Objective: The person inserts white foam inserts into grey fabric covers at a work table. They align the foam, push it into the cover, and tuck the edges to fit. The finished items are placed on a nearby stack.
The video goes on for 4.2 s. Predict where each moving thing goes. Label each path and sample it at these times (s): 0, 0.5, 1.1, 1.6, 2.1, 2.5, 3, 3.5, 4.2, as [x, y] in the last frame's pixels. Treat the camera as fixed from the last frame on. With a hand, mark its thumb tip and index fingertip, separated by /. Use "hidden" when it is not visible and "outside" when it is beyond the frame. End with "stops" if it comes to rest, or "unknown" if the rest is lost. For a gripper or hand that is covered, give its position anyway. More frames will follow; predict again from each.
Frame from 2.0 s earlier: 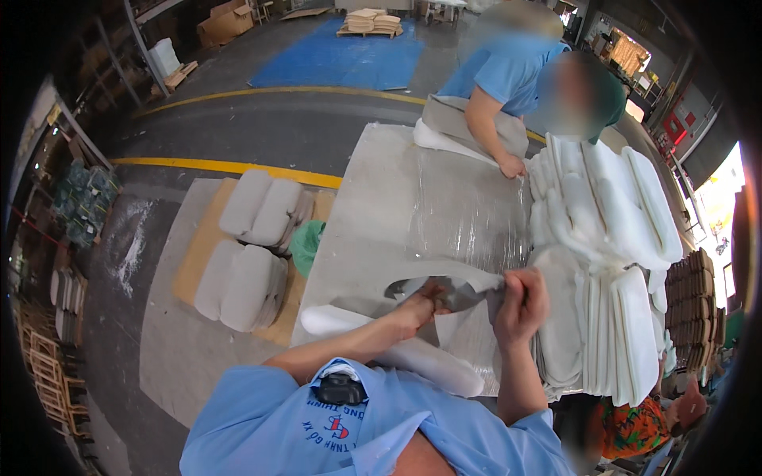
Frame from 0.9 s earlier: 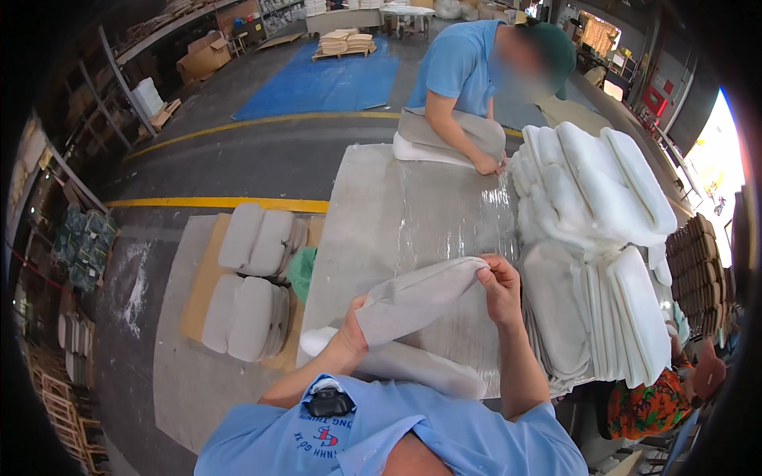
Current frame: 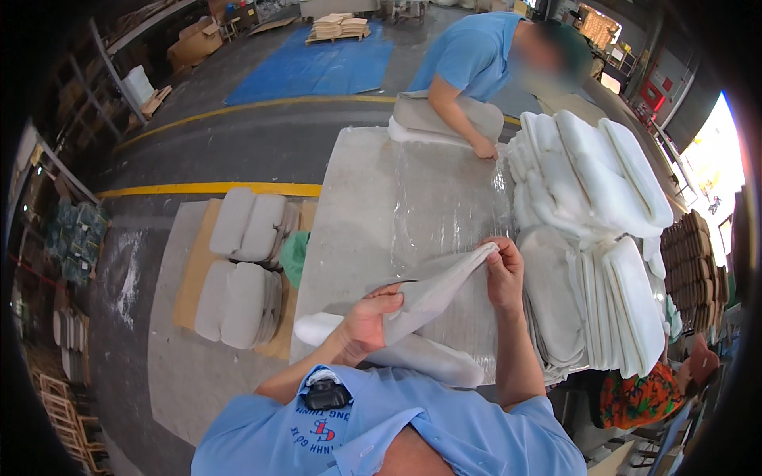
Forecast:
grey fabric cover: [431, 295] [451, 291] [429, 318] [419, 329] [402, 324] [370, 322] [363, 320] [376, 351] [390, 326]
white foam insert: [402, 355] [402, 355] [402, 355] [402, 355] [402, 355] [402, 355] [402, 355] [402, 355] [474, 365]
left hand: [392, 293]/[423, 285] [356, 288]/[404, 284] [355, 308]/[372, 296] [337, 309]/[352, 317] [330, 325]/[344, 318] [301, 319]/[309, 316] [320, 320]/[311, 312] [315, 340]/[313, 313] [341, 289]/[348, 283]
right hand: [489, 250]/[485, 243] [527, 288]/[526, 269] [369, 271]/[364, 282] [361, 322]/[364, 327] [332, 307]/[340, 313] [308, 307]/[315, 310] [320, 302]/[320, 300] [452, 394]/[441, 345] [452, 383]/[455, 369]

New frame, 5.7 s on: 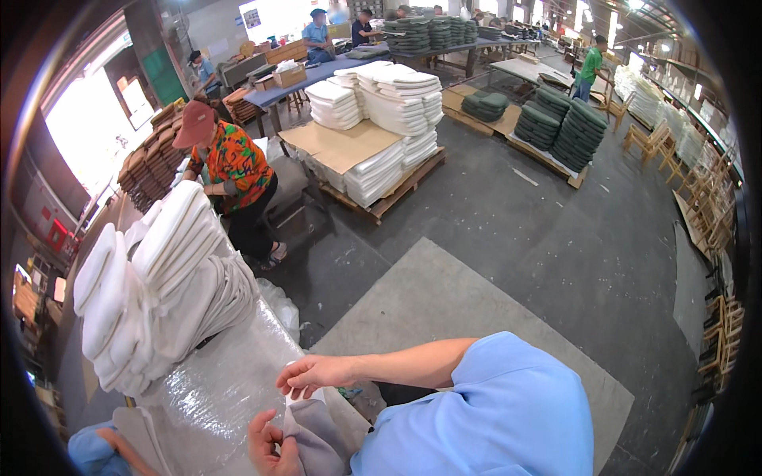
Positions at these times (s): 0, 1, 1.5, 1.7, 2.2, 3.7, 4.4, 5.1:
grey fabric cover: [316, 440] [335, 450] [319, 446] [322, 448] [337, 457] [320, 445] [323, 455] [321, 452]
white foam insert: [293, 395] [310, 384] stops
left hand: [289, 437]/[271, 410] [295, 409]/[293, 398] [297, 398]/[300, 393] [309, 407]/[312, 403] [325, 457]/[318, 452] [300, 406]/[298, 400] [334, 431]/[323, 422] [330, 407]/[329, 414]
right hand: [287, 382]/[277, 389] [344, 412]/[350, 417] [318, 398]/[320, 401] [325, 402]/[328, 405] [348, 417]/[347, 415] [325, 402]/[319, 402] [336, 403]/[330, 394] [340, 408]/[335, 410]

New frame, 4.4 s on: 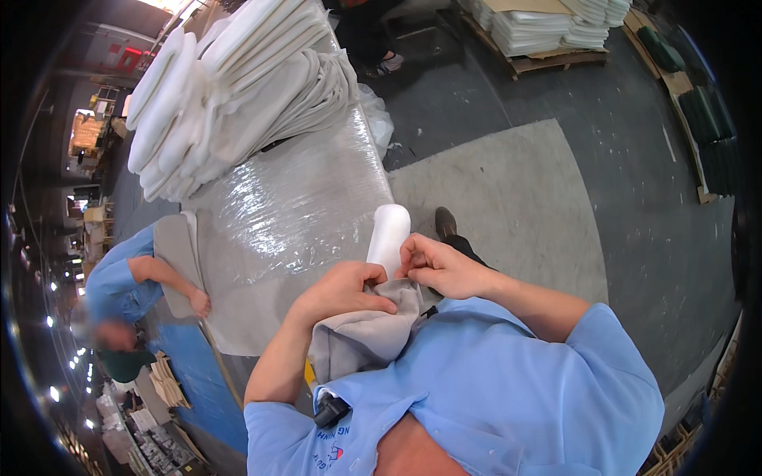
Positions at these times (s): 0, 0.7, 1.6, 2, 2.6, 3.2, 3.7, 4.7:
grey fabric cover: [363, 337] [361, 332] [359, 323] [354, 322] [363, 294] [366, 263] [374, 278] [410, 295]
white foam insert: [387, 240] [387, 240] [387, 240] [387, 240] [386, 218] [386, 202] hidden hidden
left hand: [388, 313]/[380, 294] [398, 282]/[392, 287] [401, 266]/[395, 264] [393, 275]/[378, 276] [392, 241]/[383, 234] [391, 207]/[384, 218] [397, 209]/[403, 221] [430, 213]/[426, 219]
right hand: [407, 280]/[404, 264] [408, 286]/[401, 284] [404, 271]/[403, 274] [400, 274]/[400, 276] [397, 242]/[395, 243] [395, 206]/[394, 220] [404, 218]/[403, 232] [428, 220]/[418, 231]

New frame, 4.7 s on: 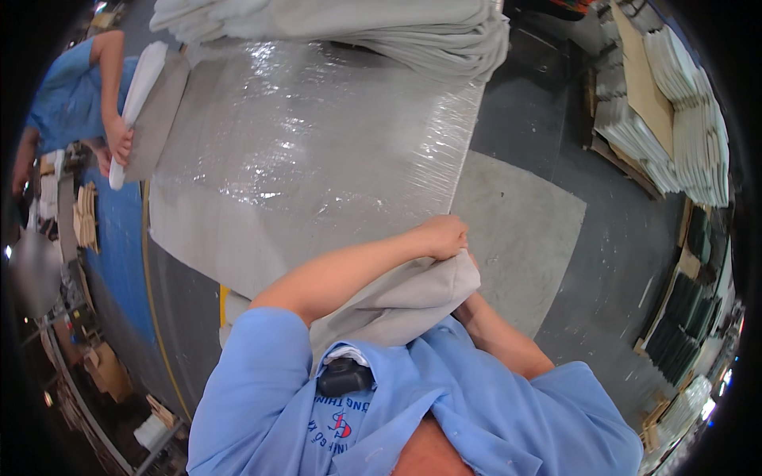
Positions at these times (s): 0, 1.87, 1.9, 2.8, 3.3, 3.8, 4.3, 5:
grey fabric cover: [399, 303] [334, 335] [334, 333] [331, 279] [370, 302] [372, 315] [383, 330] [390, 319]
white foam insert: hidden hidden hidden [300, 192] [397, 230] [392, 243] [385, 259] [380, 258]
left hand: [468, 243]/[458, 242] [304, 287]/[307, 291] [292, 285]/[297, 289] [303, 215]/[304, 207] [362, 277]/[361, 268] [373, 265]/[378, 268] [386, 280]/[377, 280] [389, 276]/[380, 269]
right hand: [458, 243]/[440, 244] [397, 333]/[353, 311] [391, 327]/[352, 305] [335, 350]/[340, 310] [452, 302]/[454, 297] [387, 254]/[386, 246] [411, 280]/[414, 278] [386, 259]/[388, 254]

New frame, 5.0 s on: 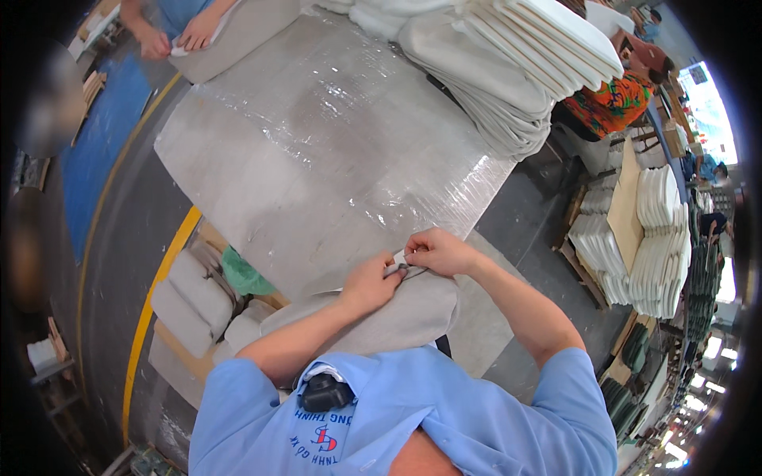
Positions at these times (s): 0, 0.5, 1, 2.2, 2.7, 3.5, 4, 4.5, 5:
grey fabric cover: [387, 318] [372, 297] [355, 290] [405, 306] [425, 306] [428, 314] [415, 287] [415, 291] [412, 285]
white foam insert: [400, 258] [408, 244] [407, 245] [447, 248] [461, 252] [456, 266] [454, 257] stops
left hand: [400, 278]/[392, 270] [388, 249]/[389, 245] [386, 237]/[385, 237] [430, 259]/[420, 264] [438, 261]/[428, 265] [451, 260]/[436, 262] [442, 242]/[430, 245] [451, 249]/[439, 249] [452, 250]/[435, 247]
right hand: [408, 260]/[408, 258] [440, 244]/[433, 238] [402, 272]/[402, 261] [459, 278]/[451, 265] [483, 266]/[454, 261] [452, 285]/[426, 281] [464, 276]/[440, 271] [447, 275]/[429, 268] [445, 274]/[431, 264]

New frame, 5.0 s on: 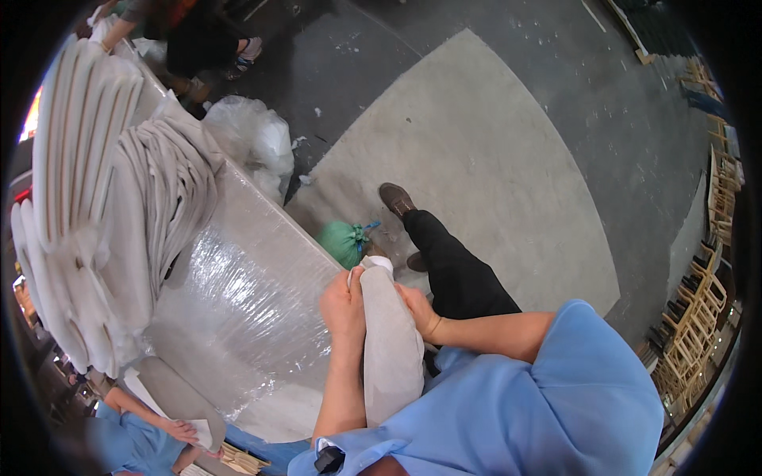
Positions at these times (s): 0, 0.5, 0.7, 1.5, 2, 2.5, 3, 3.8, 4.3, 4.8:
grey fabric cover: [391, 345] [431, 341] [431, 336] [449, 293] [450, 324] [441, 330] [447, 342] [433, 340] [401, 351] [402, 348]
left hand: [359, 268]/[355, 282] [403, 268]/[393, 272] [406, 258]/[394, 262] [394, 240]/[382, 241] [387, 258]/[382, 264] [383, 265]/[380, 269] [423, 261]/[432, 263] [380, 256]/[394, 258] [327, 323]/[339, 286] [355, 282]/[371, 253]
right hand: [389, 288]/[377, 287] [407, 257]/[407, 254] [418, 251]/[417, 245] [402, 219]/[412, 219] [396, 258]/[401, 264] [394, 258]/[396, 265] [407, 265]/[410, 272] [445, 237]/[428, 259] [374, 252]/[378, 286] [354, 249]/[350, 256]

